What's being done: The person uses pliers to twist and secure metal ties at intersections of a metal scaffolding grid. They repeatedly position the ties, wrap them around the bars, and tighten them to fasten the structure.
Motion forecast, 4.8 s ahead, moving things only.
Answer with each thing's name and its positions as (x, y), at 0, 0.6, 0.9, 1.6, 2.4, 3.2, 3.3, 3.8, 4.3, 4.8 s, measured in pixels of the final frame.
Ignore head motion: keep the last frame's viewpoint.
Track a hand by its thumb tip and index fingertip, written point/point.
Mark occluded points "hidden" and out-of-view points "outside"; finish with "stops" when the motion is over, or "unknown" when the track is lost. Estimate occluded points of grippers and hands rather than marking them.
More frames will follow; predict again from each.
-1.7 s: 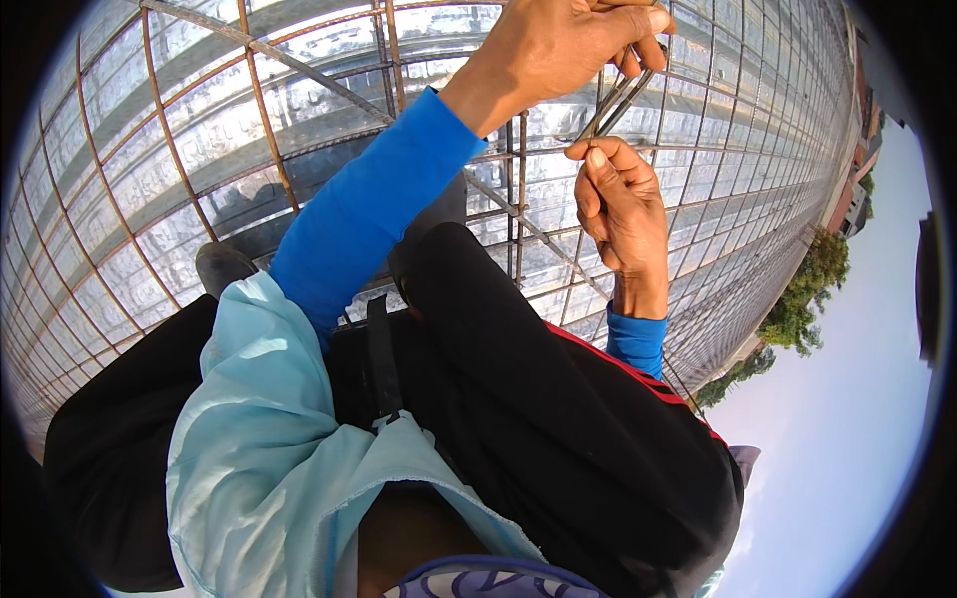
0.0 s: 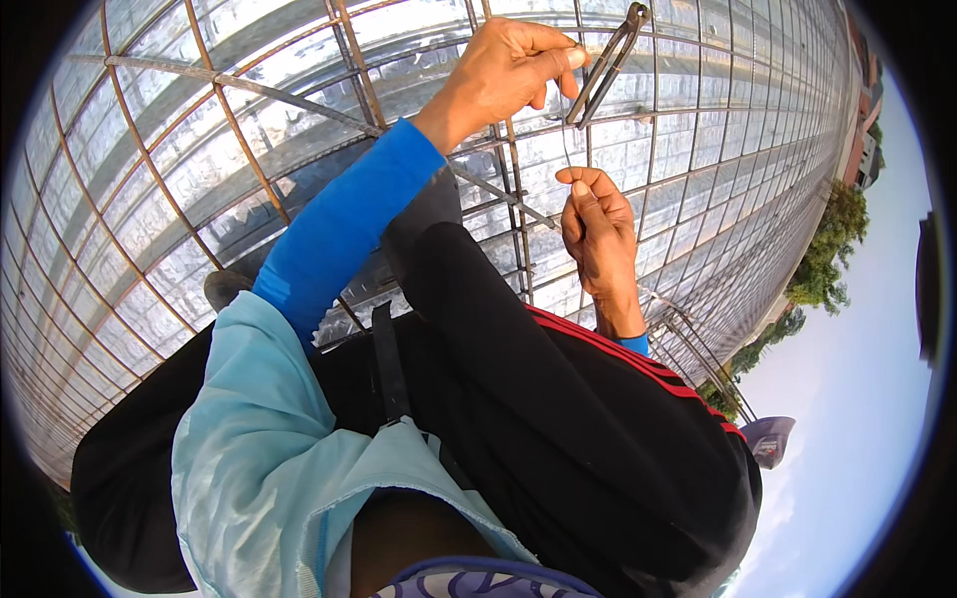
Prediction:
thin metal tie wire: (564, 132) (520, 115) (519, 110) (514, 111) (519, 106) (515, 104) (515, 106) (514, 109) (535, 116) (521, 90)
left hand: (581, 56)/(584, 66) (460, 79)/(459, 76) (451, 78)/(452, 77) (459, 77)/(454, 72) (491, 106)/(483, 102) (507, 92)/(501, 90) (507, 91)/(500, 90) (498, 104)/(500, 104) (508, 98)/(508, 98) (506, 90)/(501, 89)
right hand: (577, 181)/(558, 174) (561, 140)/(551, 145) (564, 133)/(553, 136) (559, 127)/(550, 125) (531, 118)/(528, 121) (522, 121)/(511, 123) (520, 126)/(510, 126) (524, 122)/(509, 118) (571, 93)/(549, 96) (521, 104)/(527, 98)

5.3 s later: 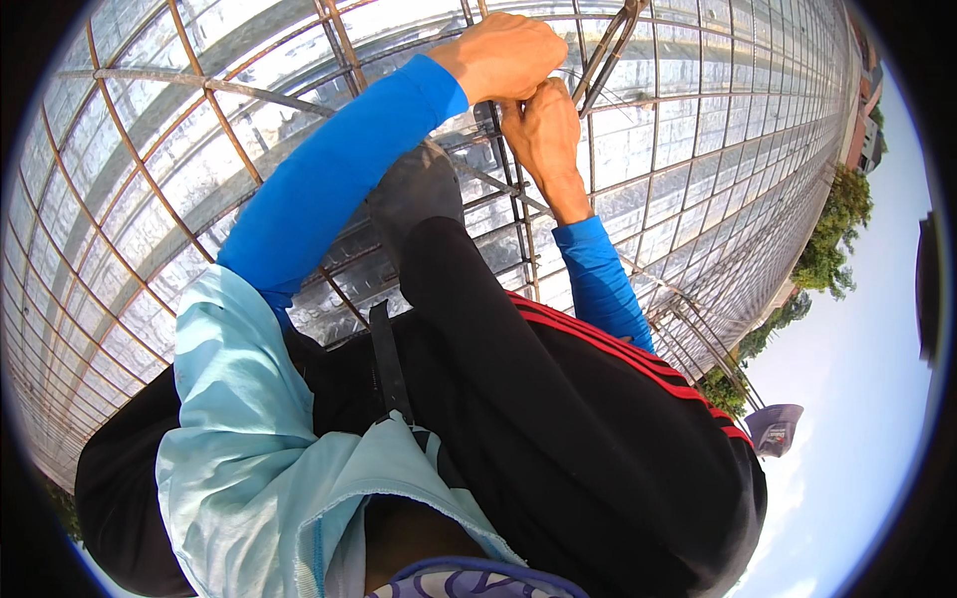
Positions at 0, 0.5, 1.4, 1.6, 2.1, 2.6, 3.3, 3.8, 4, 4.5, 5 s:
metal pincer pliers: (607, 52) (607, 52) (602, 47) (582, 37) (608, 44) (709, 166) (581, 158) (567, 136) (564, 125) stops
thin metal tie wire: (523, 99) (520, 83) (525, 109) (535, 96) (542, 104) (555, 118) (570, 138) (556, 126) (553, 118) (550, 118) (546, 122)
left hand: (524, 71)/(524, 64) (532, 44)/(519, 34) (527, 95)/(505, 89) (544, 157)/(527, 152) (551, 171)/(538, 167) (609, 193)/(603, 148) (615, 174)/(624, 186) (598, 156)/(617, 161) (607, 148)/(622, 152) (605, 138)/(622, 147) (592, 127)/(627, 144)
right hand: (505, 95)/(522, 94) (514, 89)/(525, 106) (598, 93)/(603, 75) (580, 93)/(590, 66) (609, 74)/(603, 77) (710, 253)/(710, 242) (637, 190)/(631, 163) (627, 164)/(624, 142) (629, 159)/(623, 135) (619, 152)/(610, 131) (624, 157)/(612, 131)

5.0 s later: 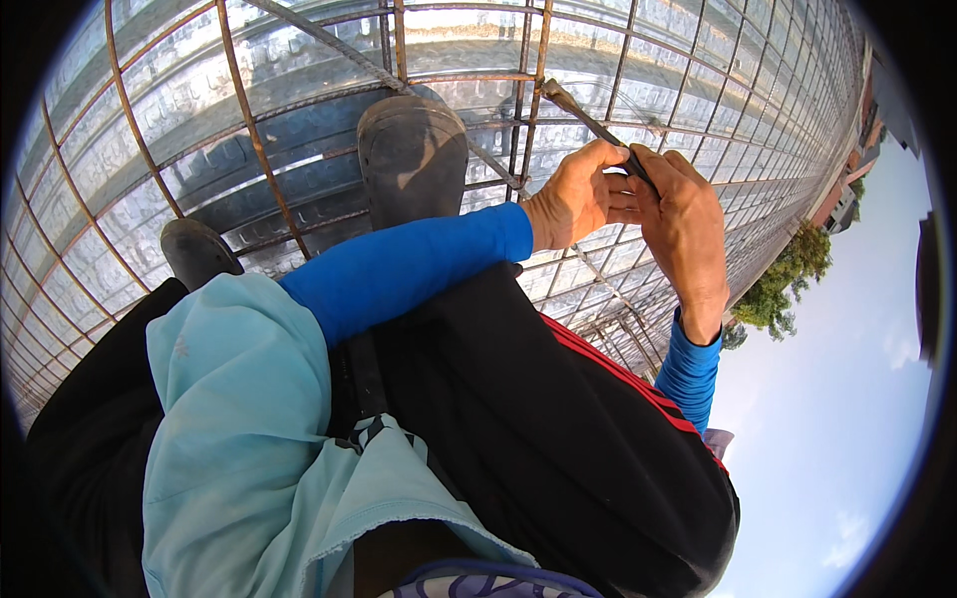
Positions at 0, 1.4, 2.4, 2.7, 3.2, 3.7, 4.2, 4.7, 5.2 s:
metal pincer pliers: (607, 138) (613, 146) (612, 121) (609, 124) (610, 145) (610, 126) (610, 110) (603, 133) (608, 135)
thin metal tie wire: (571, 123) hidden (562, 109) (557, 110) (557, 109) (567, 117) (571, 111) (571, 122) (564, 116)
left hand: (617, 142)/(644, 166) (592, 95)/(578, 116) (592, 106)/(591, 132) (570, 123)/(580, 144) (568, 127)/(586, 138) (585, 133)/(600, 148) (612, 119)/(633, 143) (602, 130)/(597, 155) (604, 104)/(604, 136)
right hand: (642, 179)/(637, 152) (626, 208)/(646, 202) (671, 161)/(666, 112) (663, 164)/(661, 135) (639, 157)/(640, 202) (663, 171)/(664, 121) (673, 134)/(674, 120) (623, 161)/(641, 201) (641, 184)/(657, 158)

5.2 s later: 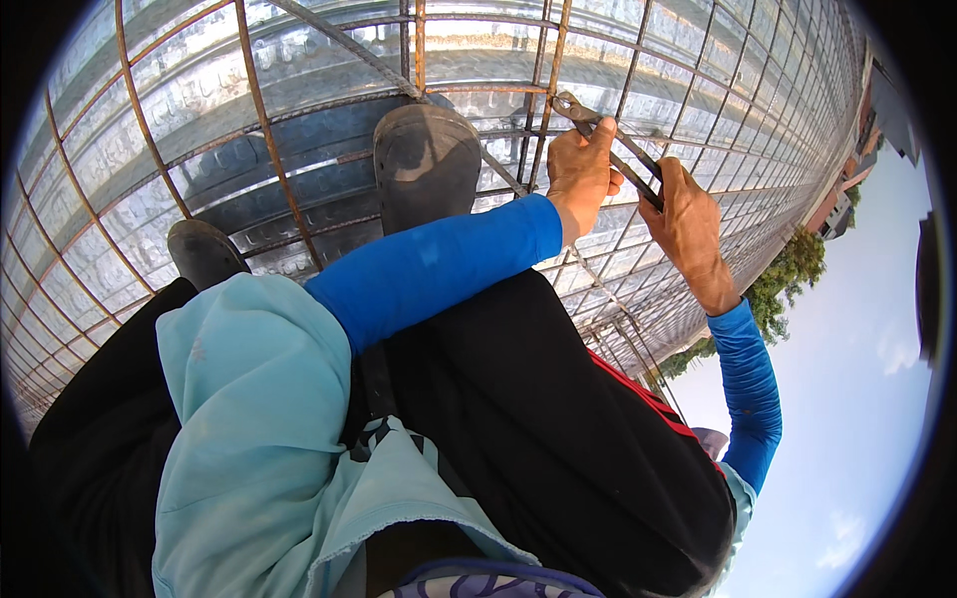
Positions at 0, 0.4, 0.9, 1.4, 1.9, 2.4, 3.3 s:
metal pincer pliers: (613, 147) (613, 126) (611, 146) (606, 147) (615, 127) (622, 163) (615, 208)
thin metal tie wire: (573, 127) (573, 126) (573, 125) (578, 133) (581, 140) (619, 157) (588, 135)
left hand: (612, 118)/(610, 147) (592, 130)/(599, 122) (591, 131)/(595, 154) (601, 143)/(607, 165) (599, 160)/(607, 171) (623, 134)/(628, 161) (598, 130)/(613, 140)
right hand: (643, 195)/(660, 170) (673, 160)/(678, 127) (631, 173)/(645, 214) (642, 203)/(650, 160) (673, 168)/(669, 122) (640, 183)/(638, 216) (642, 242)/(576, 242)

